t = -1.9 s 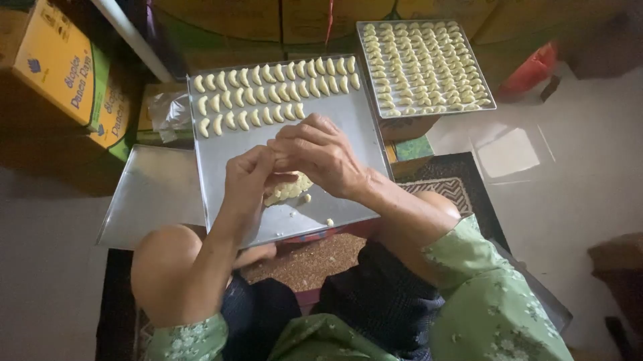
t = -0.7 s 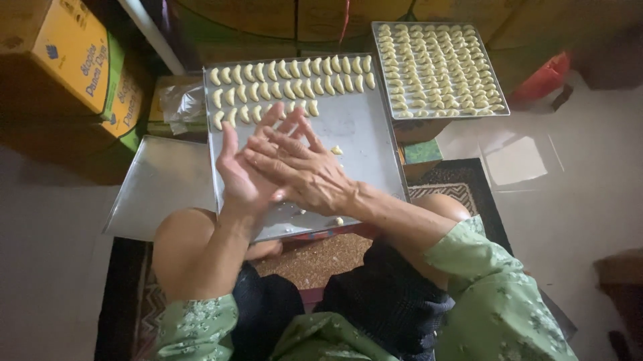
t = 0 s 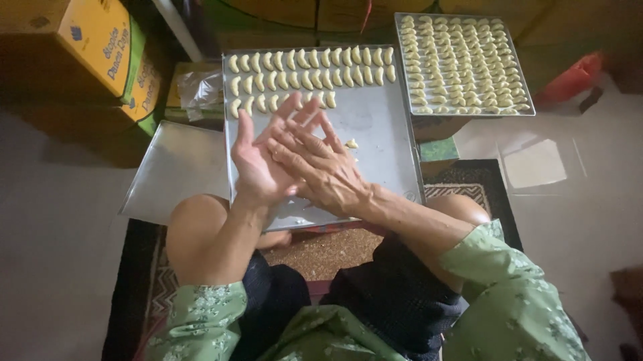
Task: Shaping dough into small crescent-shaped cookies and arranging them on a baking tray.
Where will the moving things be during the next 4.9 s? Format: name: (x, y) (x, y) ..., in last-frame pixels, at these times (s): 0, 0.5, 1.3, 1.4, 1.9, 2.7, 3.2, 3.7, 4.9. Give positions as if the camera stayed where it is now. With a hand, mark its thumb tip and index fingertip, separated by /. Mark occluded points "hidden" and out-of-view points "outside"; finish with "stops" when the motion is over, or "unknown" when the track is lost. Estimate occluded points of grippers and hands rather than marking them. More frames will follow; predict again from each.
small crescent dough piece: hidden hidden hidden hidden hidden (272, 146) (275, 151) (278, 155) (316, 118)
left hand: (237, 112)/(295, 92) (215, 110)/(270, 84) (225, 114)/(278, 90) (233, 115)/(286, 94) (221, 111)/(274, 86) (237, 112)/(292, 92) (224, 112)/(276, 89) (240, 111)/(292, 89) (309, 127)/(312, 113)
right hand: (286, 199)/(268, 142) (291, 222)/(266, 170) (286, 212)/(263, 158) (285, 208)/(264, 152) (289, 214)/(266, 166) (287, 198)/(272, 145) (289, 213)/(266, 162) (287, 160)/(277, 149) (322, 119)/(321, 108)

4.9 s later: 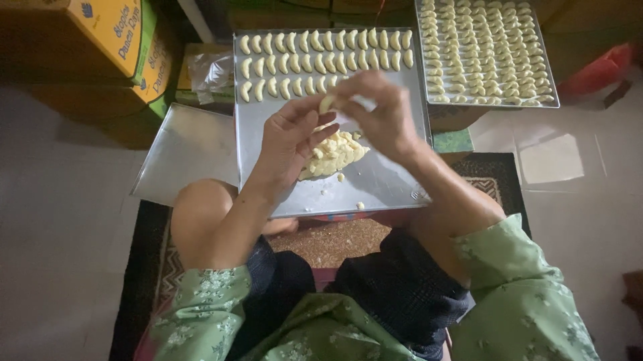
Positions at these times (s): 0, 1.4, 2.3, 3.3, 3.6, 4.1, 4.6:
small crescent dough piece: (327, 103) (359, 85) stops
small crescent dough piece: hidden hidden hidden hidden (334, 138) (328, 120) (327, 117)
left hand: (319, 113)/(323, 98) (297, 99)/(304, 89) (300, 105)/(306, 93) (312, 114)/(321, 109) (311, 112)/(320, 107) (324, 112)/(326, 106) (323, 115)/(330, 105)
right hand: (333, 105)/(332, 93) (295, 198)/(276, 179) outside (326, 149)/(319, 137) (334, 137)/(330, 129) (327, 132)/(325, 108) (332, 120)/(328, 105)

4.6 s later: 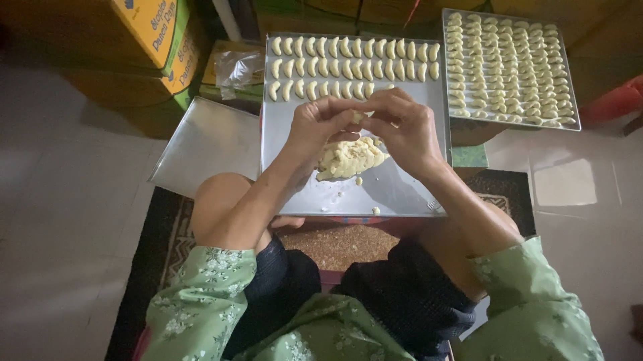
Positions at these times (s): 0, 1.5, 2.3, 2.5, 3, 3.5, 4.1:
small crescent dough piece: (358, 117) (342, 95) hidden hidden hidden hidden hidden
left hand: (355, 115)/(361, 106) (337, 90)/(345, 89) (329, 72)/(356, 86) (284, 70)/(333, 64) (275, 70)/(331, 60) (261, 67)/(319, 50) (274, 71)/(333, 61)
right hand: (363, 120)/(361, 106) (351, 123)/(354, 105) (342, 105)/(340, 93) (304, 164)/(299, 116) (313, 167)/(299, 108) (320, 176)/(307, 114) (318, 168)/(304, 106)

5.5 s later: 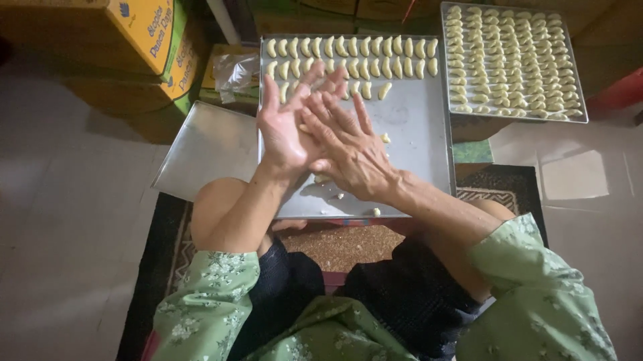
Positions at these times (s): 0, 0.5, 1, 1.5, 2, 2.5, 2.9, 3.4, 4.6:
small crescent dough piece: (303, 127) (292, 136) (303, 134) (314, 132) (347, 104) (329, 87) (328, 89) (334, 93) (349, 102)
left hand: (263, 77)/(323, 63) (243, 74)/(298, 53) (264, 79)/(320, 62) (279, 77)/(331, 63) (344, 103)/(355, 104) (319, 91)/(329, 82) (320, 93)/(328, 83) (325, 95)/(332, 88) (346, 107)/(349, 109)
right hand: (314, 171)/(303, 109) (312, 195)/(295, 135) (317, 177)/(294, 116) (322, 132)/(311, 129) (354, 99)/(350, 91) (388, 93)/(398, 73) (380, 98)/(393, 78) (378, 96)/(379, 80) (348, 104)/(351, 92)

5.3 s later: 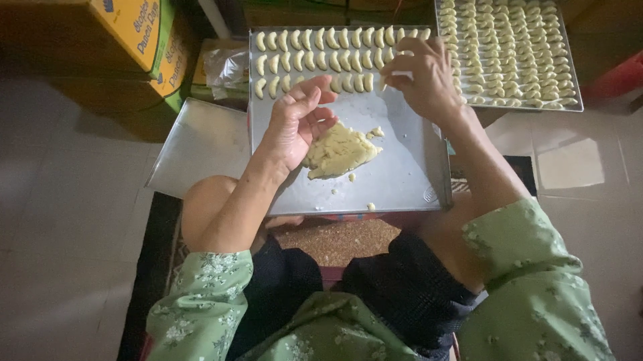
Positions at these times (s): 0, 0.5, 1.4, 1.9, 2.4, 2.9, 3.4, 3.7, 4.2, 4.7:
small pinch of dough: hidden hidden (370, 146) (372, 139) (364, 124) (362, 121) (359, 117) (358, 115) stops
left hand: (320, 92)/(327, 80) (314, 89)/(324, 78) (322, 93)/(331, 81) (323, 94)/(331, 83) (362, 119)/(359, 103) (355, 114)/(355, 110) (356, 111)/(352, 114) (352, 116)/(353, 115) (351, 115)/(355, 106) (354, 118)/(354, 109)
right hand: (385, 78)/(382, 75) (375, 92)/(375, 73) (368, 144)/(366, 146) (377, 136)/(368, 136) (365, 124)/(363, 114) (351, 128)/(347, 112) (350, 125)/(345, 111) (357, 120)/(352, 108) (362, 112)/(358, 102) (355, 119)/(345, 100)

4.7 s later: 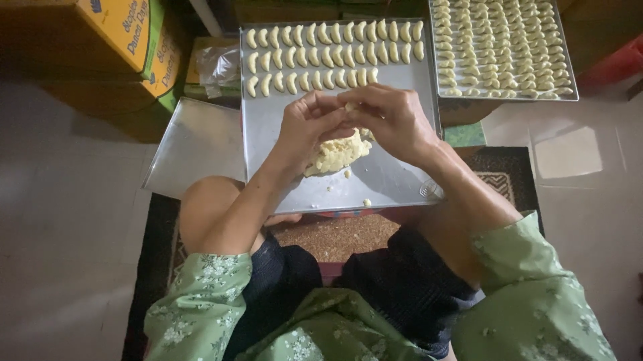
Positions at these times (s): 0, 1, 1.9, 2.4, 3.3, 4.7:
small pinch of dough: (350, 107) (347, 104) hidden hidden (337, 94) hidden
left hand: (347, 114)/(347, 105) (343, 105)/(350, 90) (339, 93)/(354, 103) (338, 93)/(357, 106) (340, 93)/(358, 112) (270, 76)/(330, 62)
right hand: (348, 115)/(337, 96) (351, 110)/(344, 88) (346, 107)/(340, 92) (345, 107)/(341, 93) (343, 111)/(340, 94) (316, 168)/(299, 120)

